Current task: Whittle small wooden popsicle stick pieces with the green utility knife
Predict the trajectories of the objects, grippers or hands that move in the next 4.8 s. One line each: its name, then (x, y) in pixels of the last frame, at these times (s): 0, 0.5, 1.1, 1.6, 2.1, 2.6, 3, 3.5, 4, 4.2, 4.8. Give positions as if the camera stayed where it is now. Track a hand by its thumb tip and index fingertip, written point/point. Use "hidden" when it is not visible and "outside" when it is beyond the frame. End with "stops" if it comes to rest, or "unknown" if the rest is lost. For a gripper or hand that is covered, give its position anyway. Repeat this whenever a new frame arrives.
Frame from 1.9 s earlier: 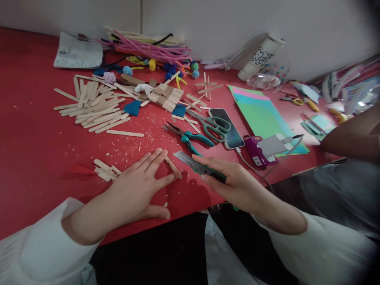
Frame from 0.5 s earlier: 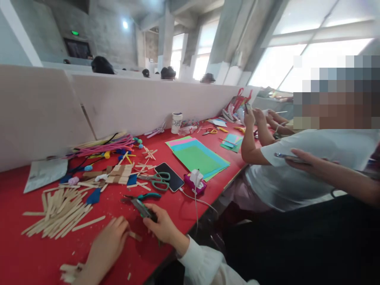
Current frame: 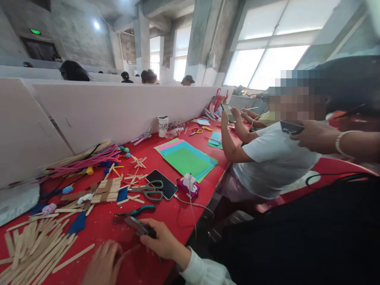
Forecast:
green utility knife: (141, 228) (128, 215) (111, 220) (107, 234) (113, 222) (113, 218) (124, 208) (123, 224) (146, 262) (142, 264) (140, 263)
short wooden popsicle stick piece: (131, 251) (83, 218) (77, 223) (77, 227) (82, 230) (87, 241) (114, 232) (120, 257) (123, 258) stops
left hand: (119, 254)/(122, 256) (84, 227)/(84, 226) (82, 229)/(79, 234) (77, 235)/(80, 236) (89, 234)/(89, 237) (97, 237)/(96, 244) (111, 242)/(113, 245) (114, 261)/(112, 262) (129, 266)/(119, 242) (126, 267)/(121, 243) (127, 267)/(122, 245)
right hand: (141, 241)/(136, 226) (125, 228)/(123, 204) (113, 227)/(102, 215) (111, 239)/(94, 229) (106, 236)/(106, 214) (101, 237)/(113, 225) (116, 223)/(122, 214) (119, 238)/(118, 223) (149, 267)/(137, 252) (144, 268)/(135, 253) (145, 266)/(136, 253)

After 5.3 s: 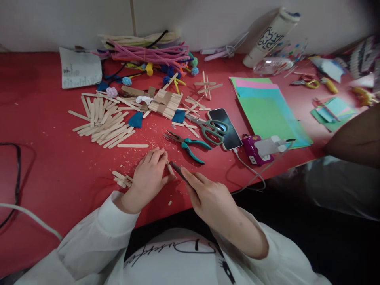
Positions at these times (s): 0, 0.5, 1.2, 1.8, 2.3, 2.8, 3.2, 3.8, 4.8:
green utility knife: (185, 180) (183, 178) (181, 176) (175, 168) (190, 176) (194, 180) (188, 181) (176, 170) (187, 182)

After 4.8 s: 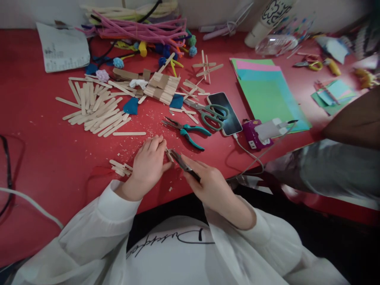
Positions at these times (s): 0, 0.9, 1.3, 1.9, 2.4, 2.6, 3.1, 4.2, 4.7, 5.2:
green utility knife: (186, 168) (189, 167) (188, 167) (184, 167) (180, 164) (176, 159) (187, 163) (183, 166) (187, 161) (196, 164)
right hand: (188, 172)/(179, 156) (190, 173)/(182, 156) (190, 172)/(183, 156) (188, 174)/(181, 158) (189, 174)/(180, 157) (189, 174)/(179, 157) (188, 168)/(177, 153) (188, 172)/(180, 155) (188, 166)/(177, 152) (197, 174)/(191, 155)

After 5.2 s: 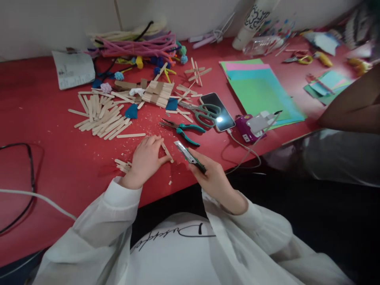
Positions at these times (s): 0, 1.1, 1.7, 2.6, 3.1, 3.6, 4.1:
green utility knife: (191, 158) (188, 173) (188, 172) (187, 170) (176, 162) (185, 166) (193, 172)
left hand: (169, 156)/(164, 140) (163, 152)/(163, 155) (154, 148)/(153, 154) (178, 195)/(177, 165) (177, 200)/(177, 166) (176, 194)/(177, 166) (176, 195)/(178, 166)
right hand: (192, 166)/(186, 150) (190, 177)/(182, 163) (190, 175)/(181, 163) (192, 175)/(182, 162) (195, 179)/(180, 163) (193, 173)/(183, 160) (191, 171)/(183, 161)

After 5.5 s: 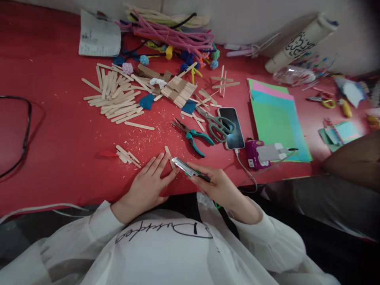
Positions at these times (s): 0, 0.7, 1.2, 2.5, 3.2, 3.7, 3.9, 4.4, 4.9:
green utility knife: (192, 171) (187, 174) (206, 184) (187, 171) (197, 171) (194, 176) (192, 174) (197, 172) (197, 177)
short wooden popsicle stick piece: (170, 157) (175, 163) (171, 155) stops
right hand: (191, 176)/(183, 163) (204, 191)/(192, 173) (209, 188)/(200, 173) (197, 183)/(188, 167) (199, 175)/(190, 162) (198, 181)/(190, 167) (198, 179)/(188, 165) (196, 177)/(189, 164) (196, 180)/(191, 165)

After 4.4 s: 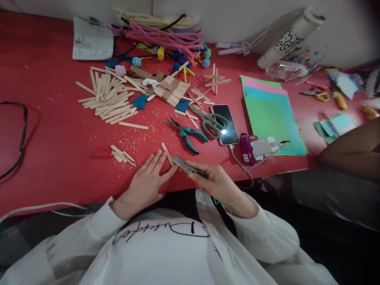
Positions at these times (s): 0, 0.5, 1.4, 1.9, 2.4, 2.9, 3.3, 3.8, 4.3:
green utility knife: (191, 169) (192, 173) (182, 167) (190, 169) (194, 173) (188, 170) (185, 170) (177, 162) hidden
right hand: (189, 173)/(183, 161) (190, 176)/(186, 163) (191, 176)/(182, 162) (189, 173)/(183, 161) (197, 177)/(189, 163) (190, 173)/(182, 161) (190, 174)/(182, 161) (192, 176)/(180, 161) unknown

